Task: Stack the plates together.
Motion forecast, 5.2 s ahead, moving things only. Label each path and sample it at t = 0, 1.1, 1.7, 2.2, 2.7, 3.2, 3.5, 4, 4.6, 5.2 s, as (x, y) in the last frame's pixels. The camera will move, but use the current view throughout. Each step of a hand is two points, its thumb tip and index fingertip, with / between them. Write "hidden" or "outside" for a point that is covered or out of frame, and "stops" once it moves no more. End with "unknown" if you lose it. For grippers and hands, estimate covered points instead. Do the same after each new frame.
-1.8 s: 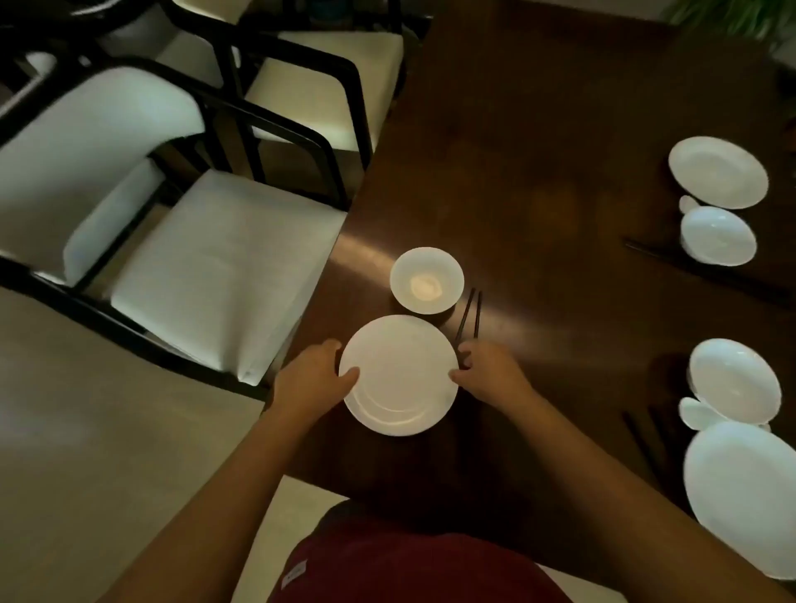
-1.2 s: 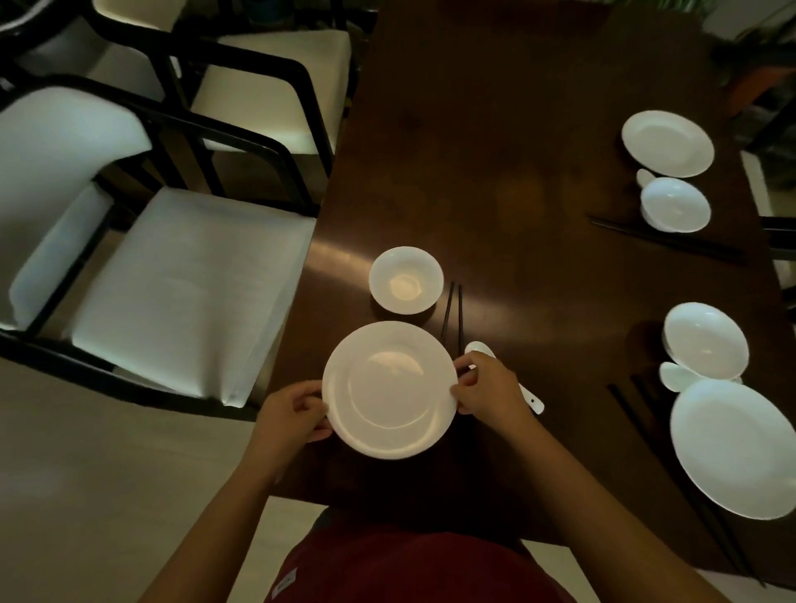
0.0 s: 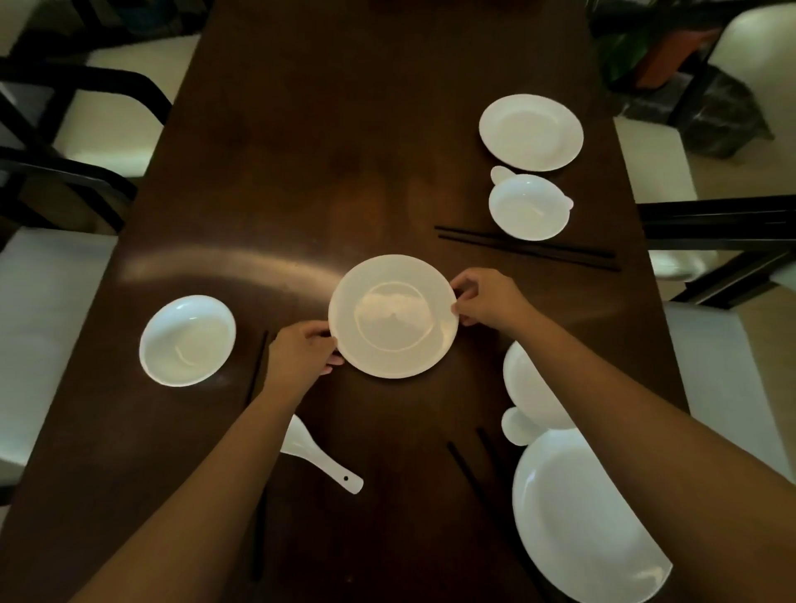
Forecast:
white plate: (393, 316) (365, 296) (365, 296) (365, 296) (365, 296) hidden hidden hidden hidden hidden
white plate: (585, 522) (577, 502) (599, 531) (445, 353) (386, 304) (394, 314) (390, 300) stops
white plate: (531, 132) (531, 132) (531, 132) (531, 132) (531, 132) (531, 132) (531, 132) (531, 132) (529, 136) (529, 64)
left hand: (330, 336)/(333, 328) (533, 534)/(538, 488) (517, 525)/(532, 502) (371, 384)/(372, 355) (332, 326)/(325, 312) (334, 334)/(329, 316) (360, 289)/(351, 268) (515, 95)/(501, 84) (480, 123)/(476, 130) (462, 65)/(464, 53)
right hand: (452, 309)/(449, 292) (646, 561)/(651, 521) (694, 599)/(712, 533) (535, 374)/(533, 326) (445, 306)/(440, 279) (445, 318)/(446, 289) (463, 282)/(462, 261) (582, 95)/(586, 80) (579, 139)/(582, 141) (580, 82)/(584, 69)

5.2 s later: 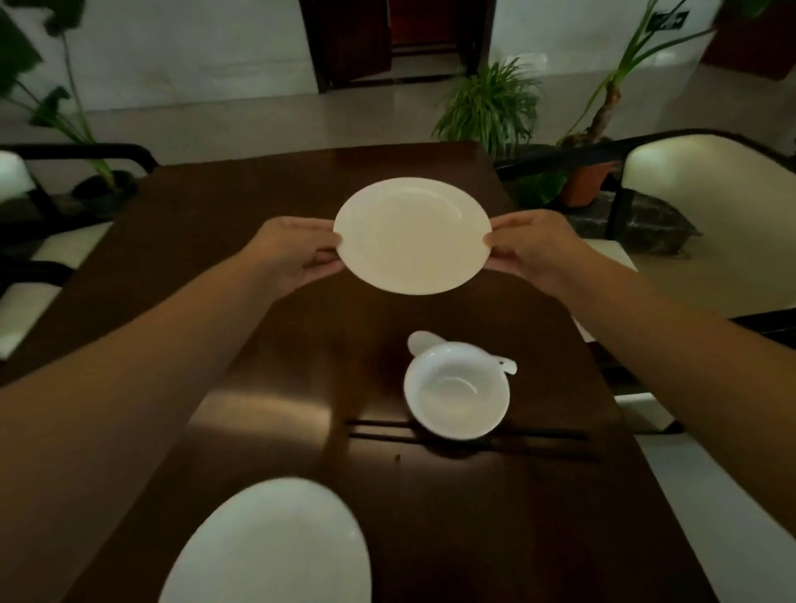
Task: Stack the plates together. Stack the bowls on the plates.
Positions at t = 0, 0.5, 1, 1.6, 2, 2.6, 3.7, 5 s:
white plate: (413, 235) (265, 502) (274, 582) (279, 589) (276, 590) outside stops
small white bowl: (456, 390) (456, 390) (456, 390) (456, 390) (456, 390) (456, 390) (303, 509) outside
left hand: (342, 242)/(344, 229) (148, 542)/(162, 516) outside outside outside (401, 412)/(391, 365) (234, 540)/(239, 489) outside/(173, 602)
right hand: (482, 243)/(483, 230) (353, 497)/(348, 482) (344, 557)/(358, 548) (347, 569)/(366, 555) (345, 560)/(369, 549) (492, 393)/(507, 358) (363, 507)/(360, 480) outside

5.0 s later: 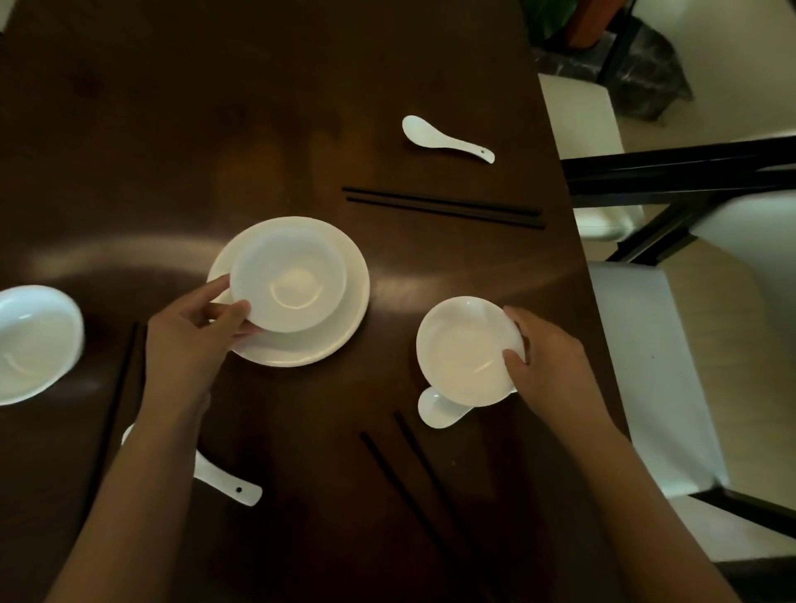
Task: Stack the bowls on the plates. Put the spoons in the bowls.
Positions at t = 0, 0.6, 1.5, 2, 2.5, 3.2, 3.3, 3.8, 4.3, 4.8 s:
small white bowl: (289, 279) (261, 284) hidden hidden hidden hidden hidden hidden hidden hidden
small white bowl: (470, 351) (344, 257) (301, 274) (303, 275) (299, 273) (294, 318) (298, 322) hidden hidden hidden
small white bowl: (34, 343) (34, 343) (34, 343) (27, 342) (27, 300) (271, 257) (275, 262) (281, 275) stops
white ceramic spoon: (209, 474) (209, 474) (209, 474) (209, 474) (209, 474) (209, 474) (209, 474) (209, 474) (209, 474) (231, 439)
left hand: (247, 304)/(232, 267) (230, 290)/(240, 271) (168, 296)/(167, 275) (2, 364)/outside outside (207, 256)/(223, 231) (211, 256)/(228, 230) (208, 266)/(227, 256) (147, 490)/(157, 473) (228, 450)/(240, 433)
right hand: (502, 346)/(507, 310) (388, 251)/(378, 209) (334, 257)/(334, 235) (336, 256)/(336, 236) (328, 257)/(328, 234) (332, 231)/(311, 251) (326, 239)/(309, 246) (331, 249)/(329, 234) (212, 487)/(222, 435) (239, 482)/(244, 443)

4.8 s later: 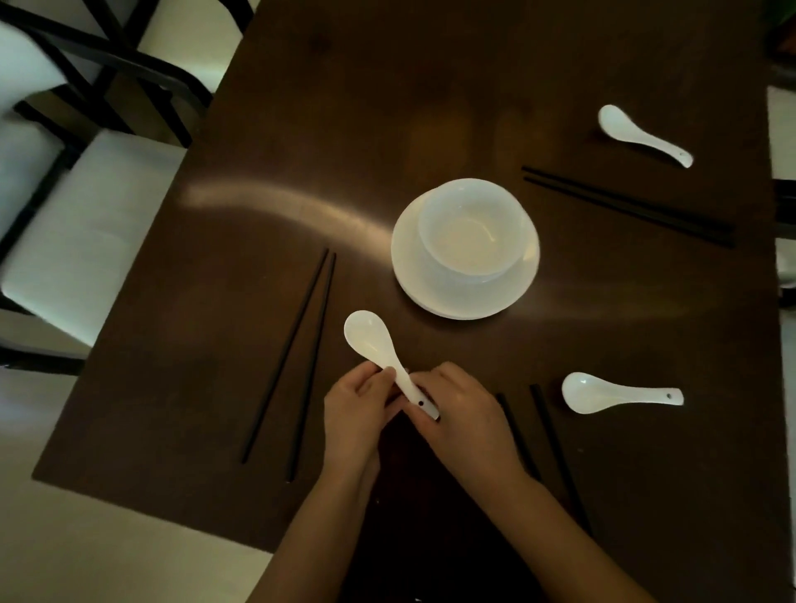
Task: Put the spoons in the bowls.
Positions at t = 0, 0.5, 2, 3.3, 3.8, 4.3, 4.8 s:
white ceramic spoon: (391, 363) (513, 381) (608, 226) hidden hidden hidden hidden
white ceramic spoon: (617, 394) (619, 395) (662, 196) hidden hidden hidden hidden
white ceramic spoon: (642, 137) (642, 137) (651, 130) (640, 170) (562, 194) (436, 213) (441, 224)
left hand: (389, 371)/(397, 361) (503, 388)/(512, 372) (588, 232)/(604, 228) (662, 170)/(661, 163) (554, 199)/(579, 198) (396, 191)/(403, 183) (401, 199)/(405, 195)
right hand: (398, 399)/(403, 370) (598, 391)/(592, 367) (691, 129)/(680, 133) (648, 179)/(654, 183) (617, 149)/(624, 130) (485, 215)/(485, 218) (491, 221)/(486, 211)

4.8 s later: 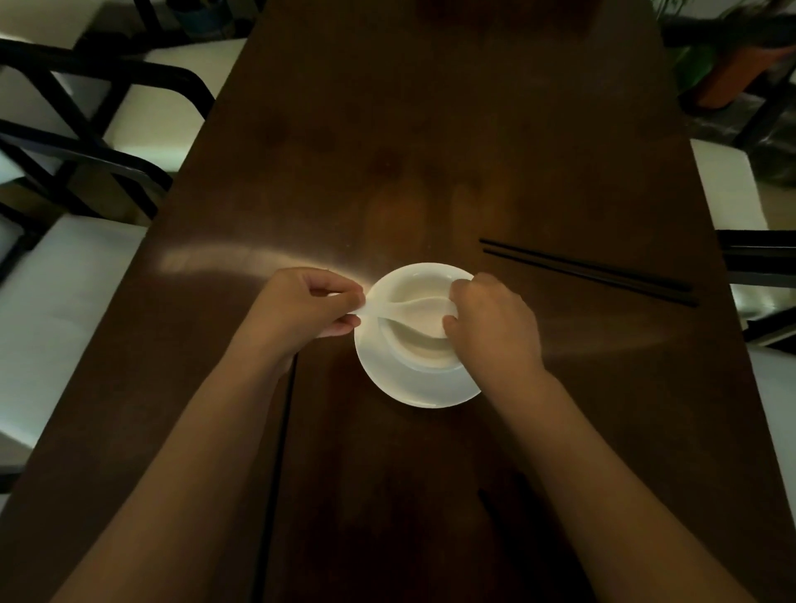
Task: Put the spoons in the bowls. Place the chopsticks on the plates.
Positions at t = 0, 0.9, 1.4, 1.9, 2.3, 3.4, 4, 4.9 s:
pair of black chopsticks: (276, 472) (248, 484) (256, 488) (256, 541) (308, 574) (372, 489) (438, 458) (527, 483)
pair of black chopsticks: (516, 528) (560, 578) (516, 544) (556, 556) (480, 479) (380, 441) (425, 425) (503, 457)
pair of black chopsticks: (588, 271) (588, 271) (588, 271) (588, 271) (588, 271) (588, 271) (591, 299) (510, 463)
left hand: (359, 294)/(363, 290) (288, 469)/(237, 432) (279, 477)/(258, 468) (282, 494)/(287, 473) (325, 474)/(343, 456) (370, 409)/(382, 389) (406, 378)/(431, 370) (526, 417)/(551, 416)
right hand: (455, 305)/(450, 293) (546, 598)/(564, 570) (523, 567)/(519, 545) (532, 519)/(539, 504) (474, 492)/(494, 510) (620, 320)/(624, 292) (601, 306)/(604, 301) (585, 335)/(564, 346)

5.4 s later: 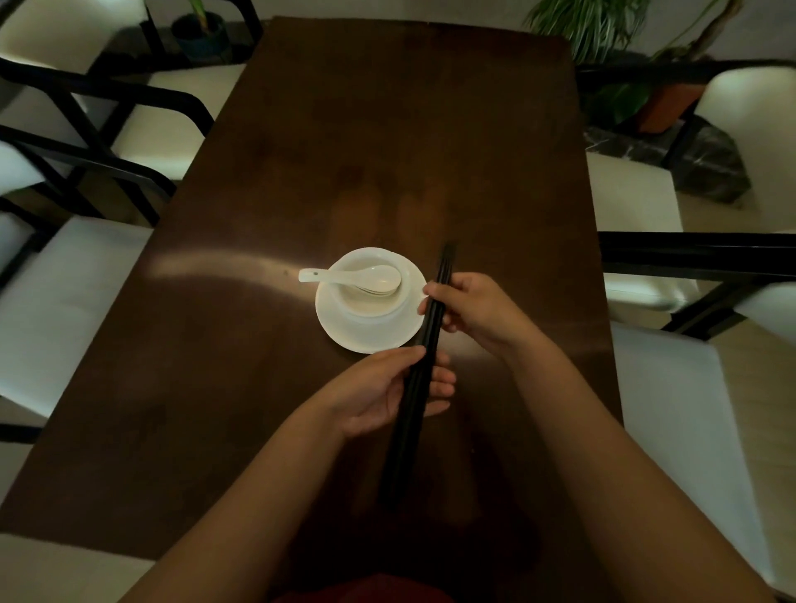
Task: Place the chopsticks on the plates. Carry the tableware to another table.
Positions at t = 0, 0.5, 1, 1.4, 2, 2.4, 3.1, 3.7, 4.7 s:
white plate: (371, 329) (371, 329) (371, 329) (371, 329) (371, 329) (371, 329) (349, 325) (357, 339) outside
small white bowl: (371, 285) (371, 285) (371, 285) (371, 285) (371, 285) (371, 285) (376, 287) (389, 304) outside
white ceramic spoon: (354, 277) (354, 277) (354, 277) (354, 277) (354, 277) (354, 277) (360, 282) (373, 296) outside
pair of black chopsticks: (415, 379) (437, 328) (435, 353) (401, 331) (392, 324) (391, 323) (398, 328) (413, 343) outside
pair of black chopsticks: (417, 379) (438, 328) (436, 352) (403, 331) (393, 324) (392, 323) (399, 328) (414, 344) outside
pair of black chopsticks: (418, 379) (439, 328) (437, 353) (404, 331) (394, 324) (393, 323) (400, 329) (415, 344) outside
left hand: (423, 349)/(448, 365) (344, 381)/(379, 371) (360, 402)/(381, 409) (333, 376)/(348, 373) (321, 355)/(332, 359) (299, 355)/(320, 366) (331, 262)/(342, 267) (345, 278)/(361, 278) outside
right hand: (426, 287)/(424, 295) (472, 275)/(464, 275) (473, 299)/(463, 296) (438, 292)/(438, 296) (431, 287)/(426, 295) (427, 303)/(417, 311) (404, 336)/(414, 329) (419, 350)/(430, 339) outside

